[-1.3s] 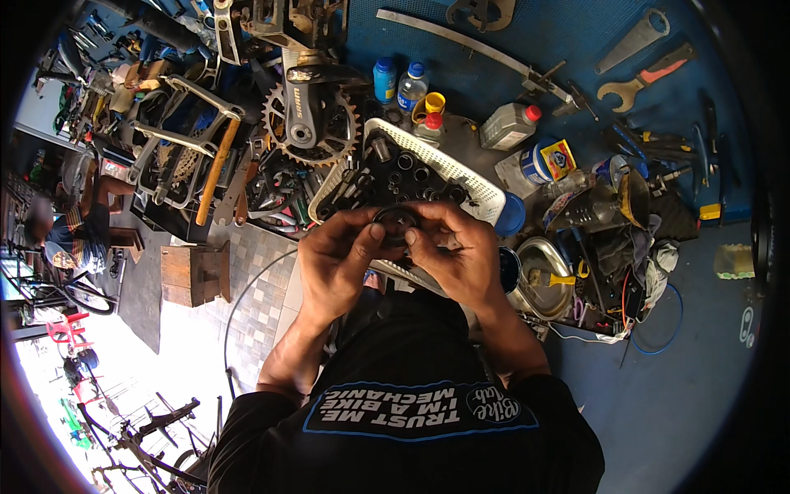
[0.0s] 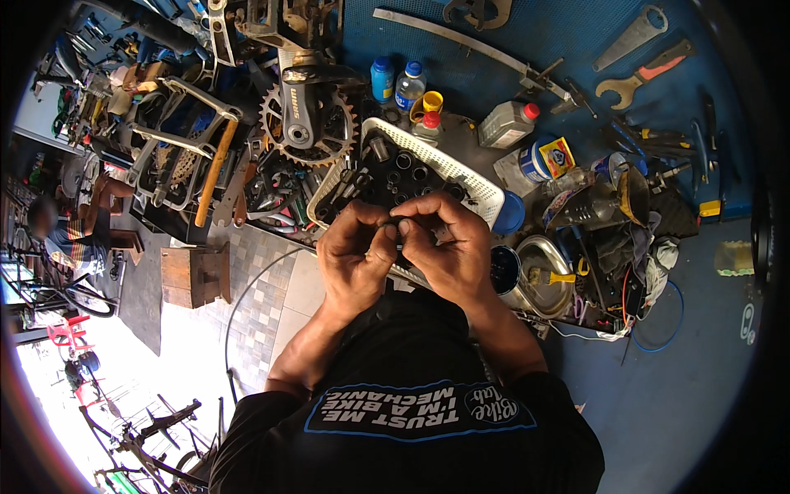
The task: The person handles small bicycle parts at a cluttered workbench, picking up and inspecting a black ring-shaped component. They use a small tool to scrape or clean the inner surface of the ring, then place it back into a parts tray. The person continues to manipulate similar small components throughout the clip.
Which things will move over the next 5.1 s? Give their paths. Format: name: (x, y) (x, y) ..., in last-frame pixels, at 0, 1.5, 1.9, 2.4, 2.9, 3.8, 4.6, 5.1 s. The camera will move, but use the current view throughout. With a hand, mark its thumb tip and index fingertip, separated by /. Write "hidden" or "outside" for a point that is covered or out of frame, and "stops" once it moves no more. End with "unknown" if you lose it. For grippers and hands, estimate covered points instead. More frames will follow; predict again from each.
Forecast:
black ring-shaped bearing cup: (397, 230) (428, 218) (431, 223) (424, 219) (416, 210) (404, 231) (400, 227) (396, 226)
purple-handled scissors: hidden hidden hidden hidden hidden (467, 182) (438, 179) (540, 189)
left hand: (391, 225)/(386, 222) (412, 242)/(429, 184) (385, 206)/(448, 192) (373, 182)/(447, 178) (366, 166)/(442, 186) (352, 178)/(435, 215) (367, 191)/(421, 217) (360, 169)/(423, 208)
right hand: (403, 228)/(398, 215) (504, 240)/(511, 218) (571, 296)/(575, 288) (575, 305)/(582, 300) (593, 319)/(603, 311) (414, 248)/(426, 174) (392, 256)/(400, 164) (533, 219)/(493, 143)

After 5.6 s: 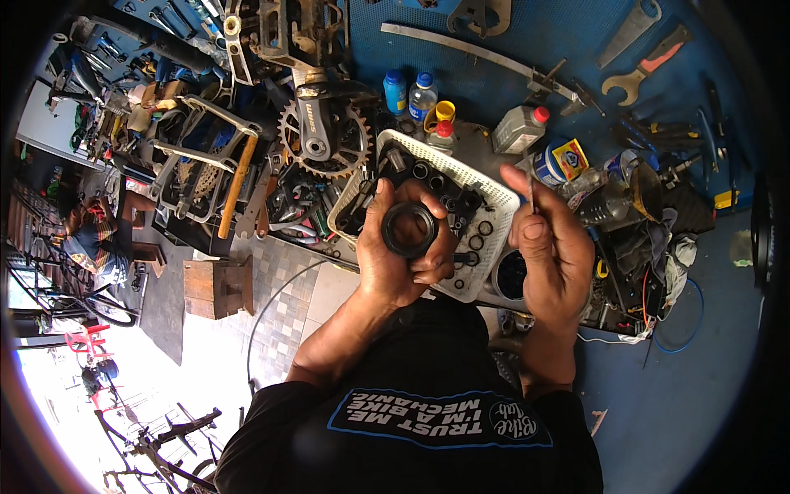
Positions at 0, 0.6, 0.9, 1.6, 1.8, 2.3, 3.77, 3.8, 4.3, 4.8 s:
black ring-shaped bearing cup: (409, 230) (406, 235) (406, 235) (405, 228) (403, 223) (404, 219) (393, 208) stops
purple-handled scissors: (532, 200) (435, 234) (432, 232) (426, 223) (423, 217) (419, 221) (463, 237) (463, 237) (464, 236) (456, 234)
left hand: (372, 179)/(433, 207) (357, 193)/(417, 202) (357, 196)/(416, 202) (362, 194)/(414, 199) (361, 188)/(413, 195) (357, 184)/(411, 186) (348, 176)/(406, 180) (347, 177)/(406, 180) (346, 172)/(403, 176) (342, 174)/(400, 175)
right hand: (527, 219)/(512, 170) (465, 265)/(457, 235) (464, 263)/(452, 234) (458, 256)/(441, 230) (459, 246)/(444, 221) (441, 242)/(443, 218) (410, 236)/(405, 211) stops

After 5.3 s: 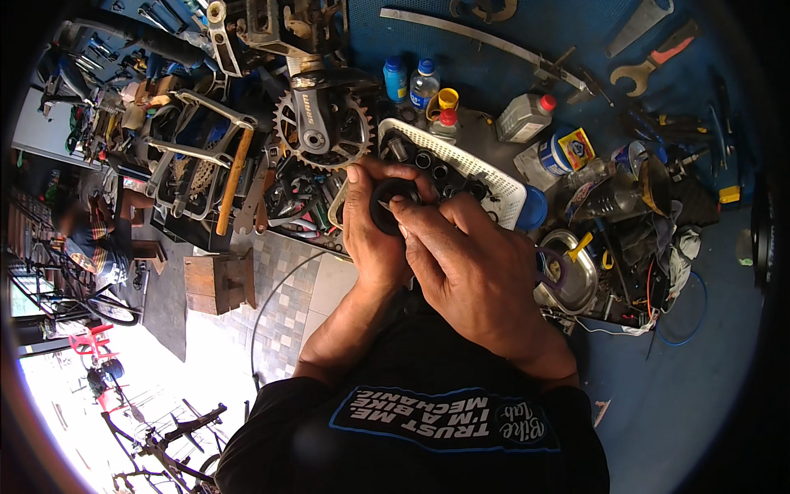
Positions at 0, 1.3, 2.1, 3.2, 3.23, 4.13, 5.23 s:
left hand: (342, 172)/(407, 175) (348, 173)/(413, 180) (350, 172)/(411, 181) (357, 175)/(415, 188) (357, 173)/(414, 187) stops

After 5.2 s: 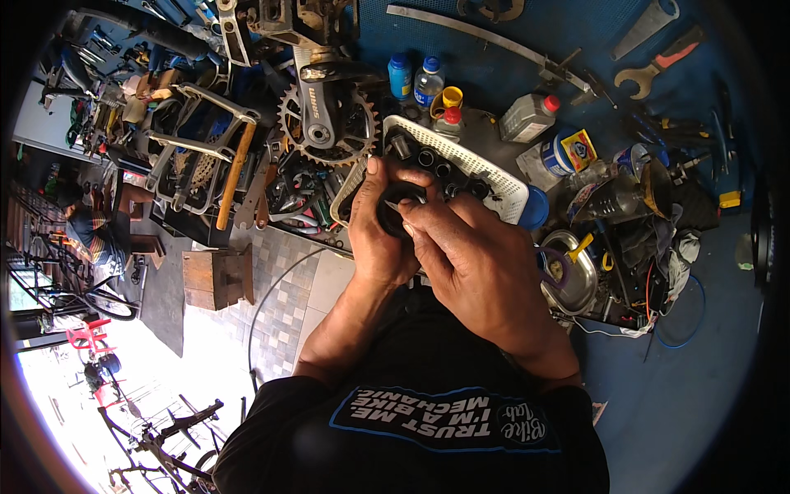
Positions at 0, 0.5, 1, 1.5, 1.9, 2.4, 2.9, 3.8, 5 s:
black ring-shaped bearing cup: (400, 209) (400, 210) (400, 212) (398, 212) (395, 212) (390, 212) (392, 215) (383, 227) (404, 221)
purple-handled scissors: (472, 237) (472, 240) (474, 247) (485, 241) (491, 217) (493, 215) (495, 227) (503, 238) (491, 233)
left hand: (362, 165)/(413, 182) (362, 166)/(417, 182) (360, 168)/(415, 184) (356, 162)/(411, 181) (354, 160)/(411, 179) (349, 160)/(410, 184) (342, 160)/(410, 195) (341, 161)/(388, 211) (359, 163)/(424, 198)
right hand: (418, 236)/(409, 210) (416, 238)/(408, 212) (417, 251)/(405, 226) (424, 258)/(409, 238) (434, 249)/(407, 226) (436, 243)/(410, 220) (429, 263)/(403, 236) (445, 264)/(425, 246) (432, 258)/(412, 238)

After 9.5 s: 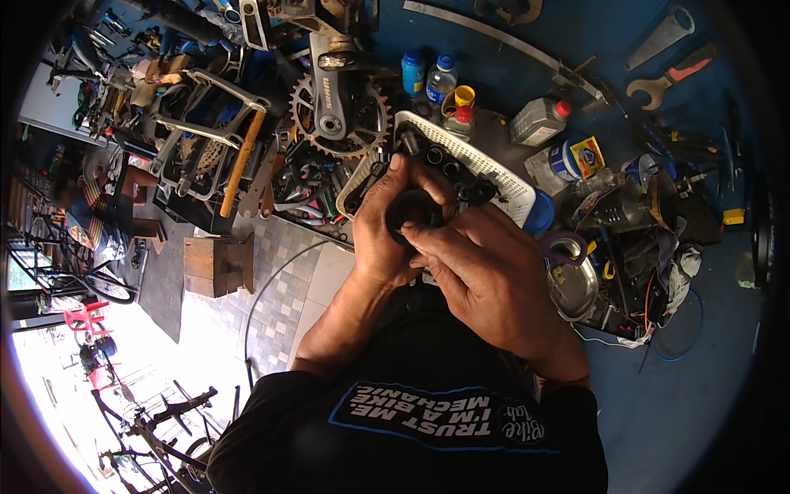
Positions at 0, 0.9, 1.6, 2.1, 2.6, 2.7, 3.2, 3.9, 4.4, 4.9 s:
left hand: (386, 157)/(433, 195) (390, 160)/(433, 199) (396, 160)/(435, 202) (393, 160)/(433, 201) (398, 163)/(436, 207) (400, 164)/(437, 208) (403, 165)/(434, 213) (399, 162)/(436, 204) (400, 163)/(435, 204) (401, 164)/(434, 213)
right hand: (431, 259)/(414, 231) (433, 267)/(415, 234) (438, 270)/(419, 237) (432, 270)/(414, 234) (435, 268)/(415, 240) (435, 270)/(417, 242) (437, 277)/(422, 245) (435, 267)/(411, 237) (433, 268)/(412, 243) (437, 264)/(426, 242)

